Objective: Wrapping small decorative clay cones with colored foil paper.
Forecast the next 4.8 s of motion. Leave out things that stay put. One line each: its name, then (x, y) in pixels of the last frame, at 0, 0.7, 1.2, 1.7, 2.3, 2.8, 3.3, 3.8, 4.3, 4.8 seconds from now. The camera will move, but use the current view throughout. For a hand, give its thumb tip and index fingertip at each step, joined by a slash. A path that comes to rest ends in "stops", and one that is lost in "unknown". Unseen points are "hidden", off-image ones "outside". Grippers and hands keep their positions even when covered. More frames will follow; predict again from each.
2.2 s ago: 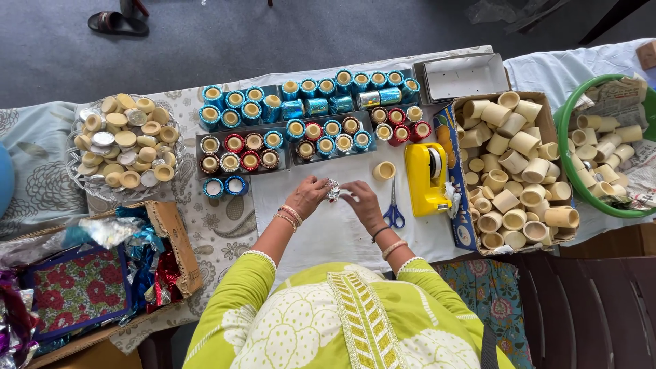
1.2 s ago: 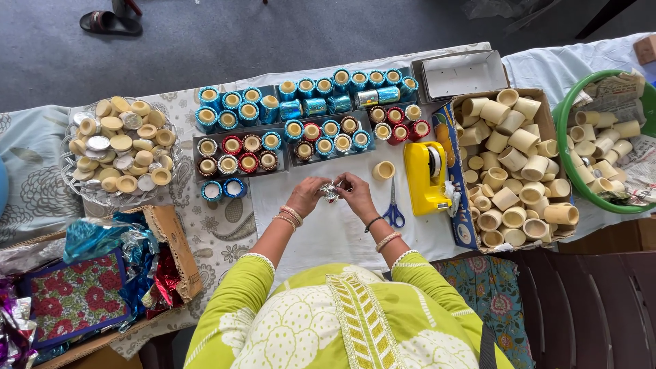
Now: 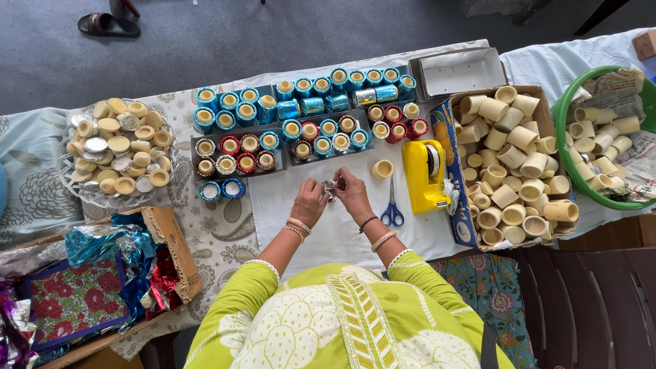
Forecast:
right hand: (333, 189)/(336, 179) (331, 188)/(334, 178) (328, 190)/(325, 178) (332, 188)/(324, 179) (329, 187)/(325, 181) (332, 192)/(329, 186) (336, 201)/(327, 190) (334, 205)/(329, 188) (375, 192)/(370, 184) (456, 218)/(456, 211)

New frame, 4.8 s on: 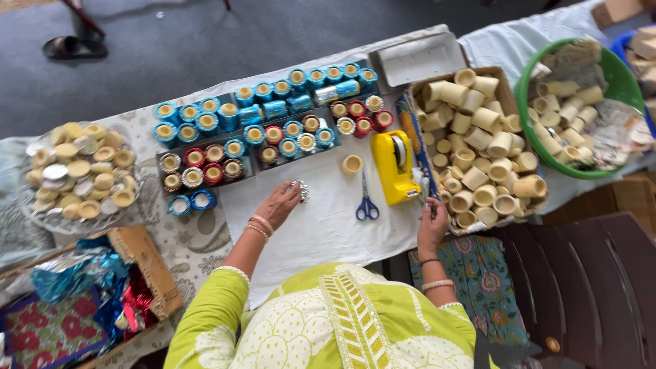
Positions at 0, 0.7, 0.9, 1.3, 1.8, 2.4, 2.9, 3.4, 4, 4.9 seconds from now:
left hand: (289, 201)/(300, 191) (287, 202)/(301, 192) (288, 203)/(301, 192) (288, 202)/(301, 191) (288, 202)/(303, 189) (295, 200)/(304, 190) (295, 202)/(302, 194) (298, 200)/(296, 183) (308, 197)/(301, 178) (311, 205)/(310, 186)
right hand: (426, 204)/(426, 198) (413, 183)/(413, 184) (413, 189)/(414, 187) (412, 195)/(416, 196) (408, 202)/(408, 201) (319, 189)/(320, 188) (304, 187)/(306, 183) (305, 188)/(318, 171) (338, 185)/(332, 187) (319, 207)/(313, 185)

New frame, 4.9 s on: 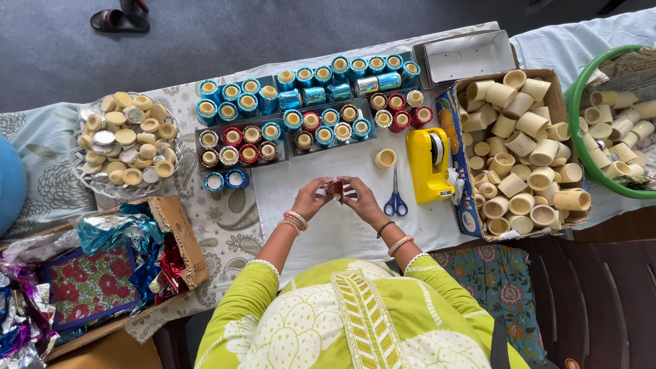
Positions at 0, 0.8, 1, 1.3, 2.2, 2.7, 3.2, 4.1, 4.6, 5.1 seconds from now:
left hand: (332, 197)/(333, 179) (327, 186)/(327, 178) (326, 197)/(327, 191) (323, 202)/(330, 197) stops
right hand: (340, 201)/(337, 178) (334, 190)/(339, 178) (331, 189)/(339, 178) (336, 190)/(339, 179) (336, 191)/(332, 187) (334, 183)/(333, 179) (332, 186)/(331, 180) (333, 185)/(333, 179) (340, 199)/(337, 194) (340, 199)/(335, 194)

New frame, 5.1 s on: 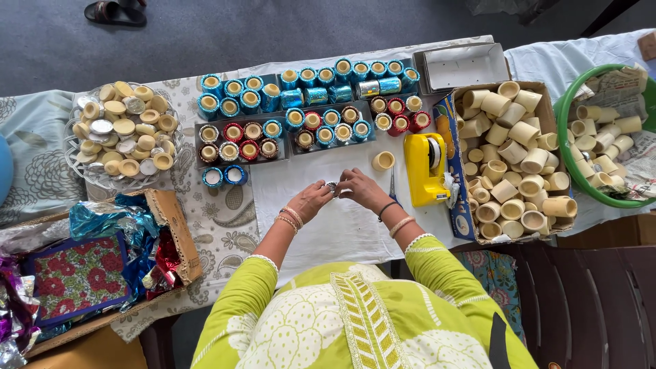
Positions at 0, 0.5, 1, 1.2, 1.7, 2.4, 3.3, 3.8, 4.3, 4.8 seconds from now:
left hand: (320, 198)/(330, 195) (321, 197)/(330, 195) (321, 197)/(335, 193) (321, 198)/(333, 194) (323, 196)/(335, 190) (331, 186)/(333, 178) (334, 186)/(330, 178) (335, 190)/(332, 182) stops
right hand: (341, 196)/(337, 191) (340, 197)/(339, 193) (337, 183)/(338, 180) (338, 187)/(337, 182) (350, 187)/(346, 181) (336, 205)/(336, 190) (343, 202)/(345, 189) (344, 200)/(340, 192) (346, 201)/(341, 192) (346, 196)/(340, 192)

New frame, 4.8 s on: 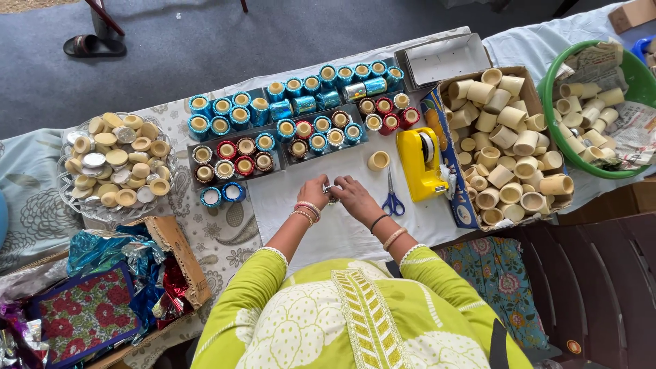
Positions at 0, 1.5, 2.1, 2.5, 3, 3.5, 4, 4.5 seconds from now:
left hand: (331, 195)/(326, 185) (324, 203)/(331, 196) (325, 202)/(328, 198) (327, 206)/(330, 196) (328, 198)/(332, 195) (324, 200)/(331, 189) stops
right hand: (341, 198)/(335, 194) (339, 204)/(336, 195) (338, 202)/(336, 196) (337, 200)/(335, 194) (335, 202)/(335, 194) (335, 205)/(336, 194) (335, 200)/(333, 190) (403, 183)/(404, 177)

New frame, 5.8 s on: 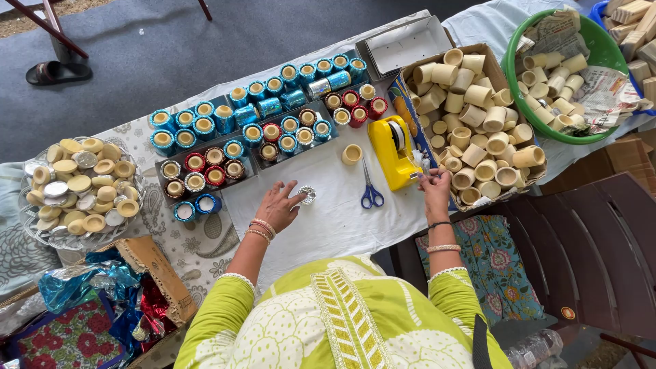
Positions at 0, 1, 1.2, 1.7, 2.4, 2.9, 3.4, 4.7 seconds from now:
left hand: (295, 209)/(305, 196) (296, 209)/(306, 196) (296, 210)/(307, 197) (294, 210)/(306, 196) (298, 210)/(300, 197) (297, 209)/(296, 193) (297, 206)/(295, 194) (308, 205)/(302, 188)
right hand: (419, 174)/(427, 169) (400, 194)/(399, 196) (355, 204)/(356, 202) (310, 196)/(311, 192) (307, 198)/(308, 193) (306, 196)/(304, 197) (309, 191)/(306, 177) (306, 195)/(305, 187)

